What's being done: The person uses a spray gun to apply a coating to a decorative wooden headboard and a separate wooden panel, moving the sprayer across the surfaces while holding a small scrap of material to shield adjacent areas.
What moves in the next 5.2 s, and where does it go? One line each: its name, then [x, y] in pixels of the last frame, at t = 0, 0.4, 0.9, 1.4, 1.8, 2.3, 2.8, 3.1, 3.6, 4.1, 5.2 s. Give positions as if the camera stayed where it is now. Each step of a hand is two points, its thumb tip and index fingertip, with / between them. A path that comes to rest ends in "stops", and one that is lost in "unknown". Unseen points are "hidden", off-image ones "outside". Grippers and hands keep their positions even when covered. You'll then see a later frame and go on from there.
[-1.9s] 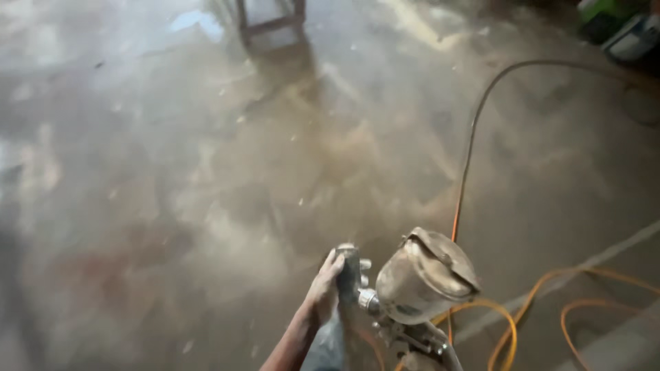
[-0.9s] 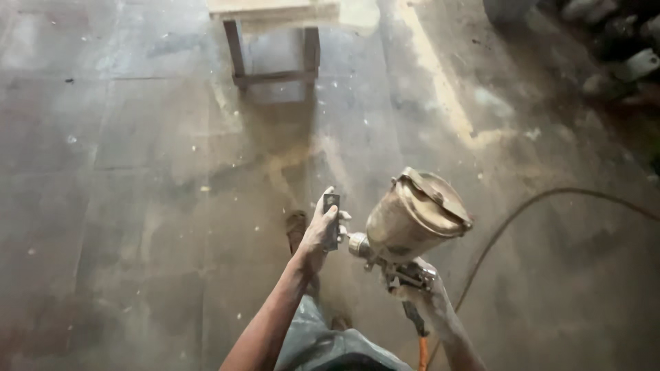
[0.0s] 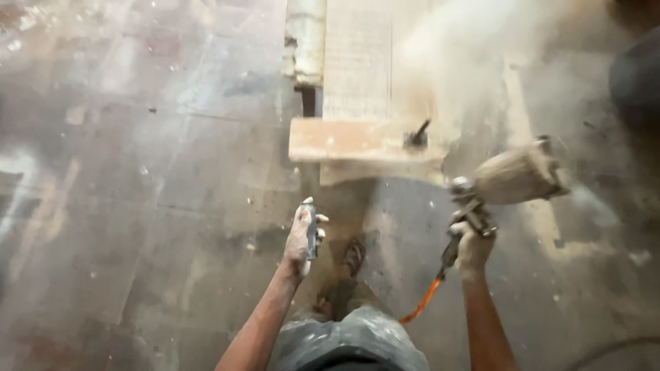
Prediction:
metal spray gun with cup: [487, 192] [390, 189] [499, 209] [429, 199] [420, 169] [413, 143] [485, 123] [465, 104] [428, 92] [352, 133] [315, 104]
small dark folded sandpaper scrap: [311, 229] [294, 175] [297, 153] [268, 145] [281, 139] [283, 137] [294, 123] [293, 116] [263, 53] [287, 9] outside
orange air hose: [423, 304] [411, 284] [410, 303] [354, 290] [341, 262] [348, 261] [386, 261] [362, 228] [308, 187] [230, 155] [256, 65]
left hand: [307, 212]/[311, 200] [300, 173]/[296, 165] [304, 151]/[298, 135] [274, 145]/[275, 128] [285, 141]/[287, 125] [288, 141]/[288, 124] [293, 131]/[300, 110] [295, 121]/[299, 104] [255, 61]/[275, 44] [284, 13]/[300, 8] outside
right hand: [456, 226]/[461, 212] [387, 229]/[383, 212] [464, 240]/[471, 225] [397, 233]/[401, 220] [383, 203]/[391, 191] [380, 182]/[387, 174] [452, 154]/[455, 155] [429, 134]/[439, 131] [394, 114]/[410, 124] [318, 138]/[313, 152] [316, 97]/[319, 106]

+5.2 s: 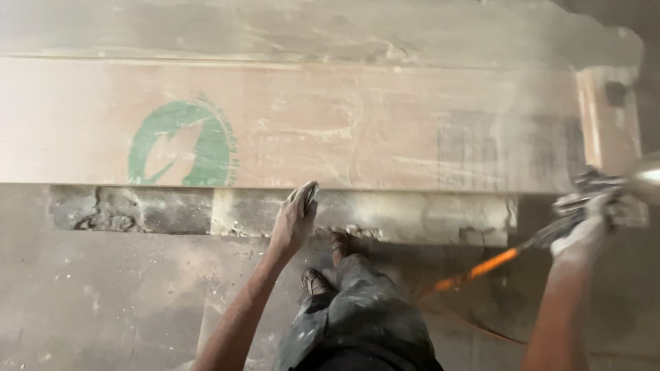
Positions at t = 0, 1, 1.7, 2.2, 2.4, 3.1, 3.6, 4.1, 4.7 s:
metal spray gun with cup: [614, 191] [403, 89] [610, 192] [458, 197] [535, 187] [393, 161] [467, 140] [332, 155] [356, 91]
small dark folded sandpaper scrap: [310, 197] [301, 161] [294, 168] [306, 170] [301, 170] [276, 178] [239, 186] [222, 185] [168, 196]
orange air hose: [469, 274] [399, 231] [465, 280] [439, 324] [454, 320] [409, 278] [380, 240] [337, 280] [294, 213]
left hand: [312, 202]/[311, 181] [304, 165]/[301, 145] [297, 170]/[296, 153] [310, 170]/[311, 155] [305, 172]/[307, 157] [279, 181]/[278, 165] [243, 189]/[241, 170] [224, 186]/[223, 169] [171, 199]/[165, 180]
right hand: [597, 190]/[595, 188] [395, 113]/[383, 125] [598, 196]/[584, 197] [454, 225]/[440, 223] [515, 203]/[507, 210] [389, 187]/[384, 192] [450, 147]/[436, 157] [328, 177]/[324, 180] [346, 91]/[332, 100]

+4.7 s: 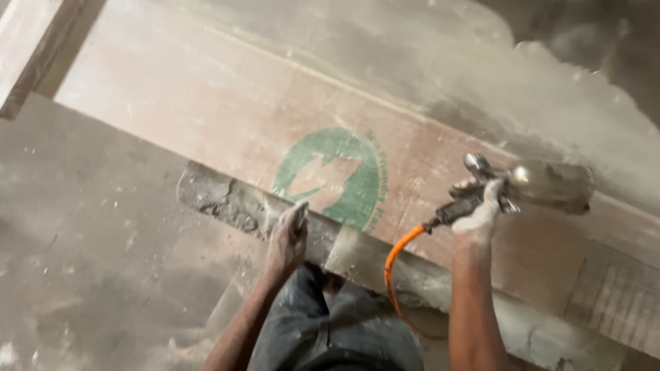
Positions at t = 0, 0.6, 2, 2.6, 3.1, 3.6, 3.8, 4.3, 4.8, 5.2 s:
metal spray gun with cup: [510, 183] [335, 101] [292, 138] [461, 226] [320, 175] [313, 102] [259, 80] [197, 71] [126, 84] [112, 27]
small dark folded sandpaper scrap: [301, 217] [167, 172] [165, 156] [184, 167] [169, 165] [107, 130] [72, 104] [28, 83] [51, 81] [11, 60]
orange air hose: [390, 266] [260, 213] [255, 265] [325, 291] [278, 300] [245, 220] [209, 203] [164, 192] [106, 187] [100, 154]
left hand: [303, 221]/[303, 201] [170, 173]/[167, 153] [169, 160]/[171, 142] [186, 169]/[191, 151] [171, 169]/[175, 151] [112, 134]/[112, 116] [76, 108]/[76, 92] [29, 95]/[25, 64] [51, 86]/[55, 64] [17, 58]/outside
right hand: [500, 178]/[477, 177] [330, 98]/[314, 103] [280, 160]/[284, 158] [438, 230]/[433, 226] [304, 201]/[306, 197] [296, 116]/[299, 116] [246, 101]/[249, 104] [182, 98]/[187, 104] [111, 112]/[117, 116] [102, 60]/[101, 64]

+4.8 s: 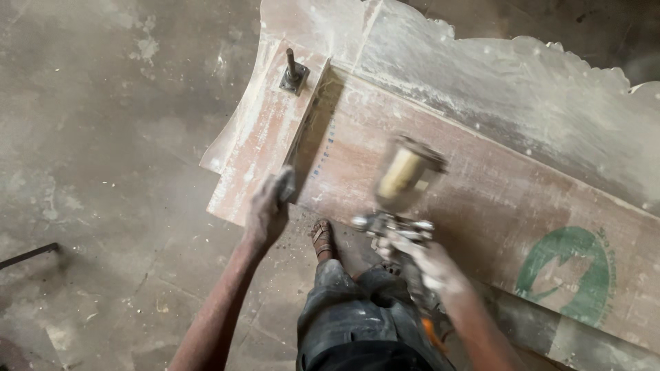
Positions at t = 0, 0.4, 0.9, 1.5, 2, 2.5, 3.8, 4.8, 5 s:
metal spray gun with cup: [397, 204] [359, 132] [401, 101] [471, 160] [387, 88] [277, 155] [208, 111] [266, 175] [305, 140]
small dark folded sandpaper scrap: [286, 185] [260, 172] [278, 175] [292, 171] [271, 167] [220, 184] [195, 220] [183, 188] [200, 189]
orange air hose: [432, 334] [366, 273] [335, 243] [328, 219] [323, 231] [351, 284] [345, 250] [367, 294] [362, 287]
left hand: [284, 190]/[291, 168] [263, 168]/[253, 155] [270, 188]/[268, 155] [278, 183]/[285, 155] [272, 174]/[260, 149] [223, 177]/[213, 167] [194, 211]/[183, 203] [189, 177]/[190, 171] [208, 185]/[211, 181]
right hand: [393, 239]/[382, 234] [347, 167]/[340, 168] [376, 129]/[375, 123] [426, 152]/[434, 154] [365, 111]/[363, 110] [282, 187]/[280, 189] [221, 141]/[225, 130] [281, 206]/[278, 208] [307, 174]/[300, 181]

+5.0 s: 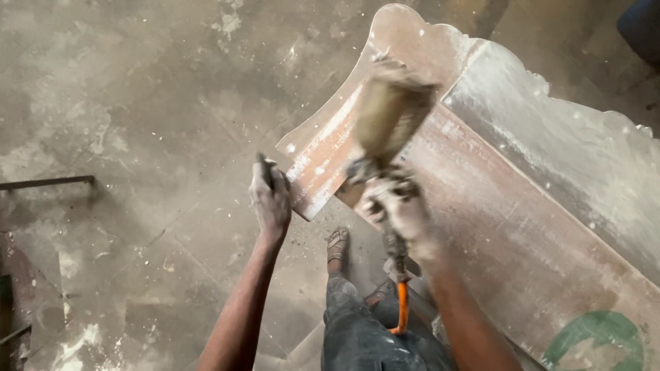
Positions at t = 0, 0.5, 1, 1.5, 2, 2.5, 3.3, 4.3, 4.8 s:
metal spray gun with cup: [382, 155] [509, 97] [611, 205] [504, 107] [593, 161] outside [629, 228] outside outside
small dark folded sandpaper scrap: [265, 172] [391, 208] [410, 265] [319, 246] [394, 202] outside outside outside outside
orange air hose: [402, 311] [431, 264] [444, 265] [359, 207] [431, 176] [566, 359] outside outside outside
left hand: [274, 171]/[276, 167] [373, 211]/[382, 192] [412, 278]/[416, 266] [331, 243]/[326, 247] [384, 210]/[385, 205] outside outside outside outside
right hand: [374, 187]/[365, 192] [483, 114]/[480, 114] [593, 203]/[580, 199] [495, 105]/[476, 101] [569, 139]/[563, 133] outside [613, 234]/[598, 233] outside outside

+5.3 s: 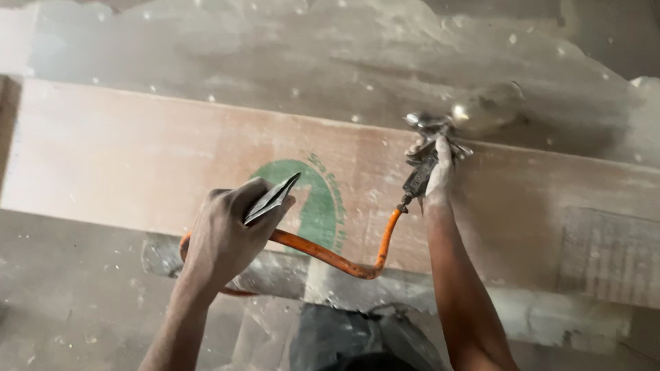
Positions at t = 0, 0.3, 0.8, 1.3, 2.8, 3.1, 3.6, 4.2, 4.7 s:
metal spray gun with cup: [452, 124] [541, 163] [449, 56] [470, 103] outside outside outside outside outside
small dark folded sandpaper scrap: [272, 199] [256, 178] [184, 152] [243, 190] [631, 260] outside [640, 272] outside outside
orange air hose: [335, 260] [338, 197] [288, 182] [318, 235] [630, 297] [654, 316] [659, 327] outside outside
left hand: [283, 209]/[274, 212] [256, 180]/[254, 183] [185, 147]/[191, 153] [235, 194]/[238, 186] [618, 268]/[613, 257] [651, 284]/[649, 271] [631, 278]/[624, 265] outside outside
right hand: [444, 138]/[431, 137] [521, 146]/[513, 143] [437, 55]/[427, 59] [451, 110]/[443, 118] outside outside/[659, 131] outside outside outside

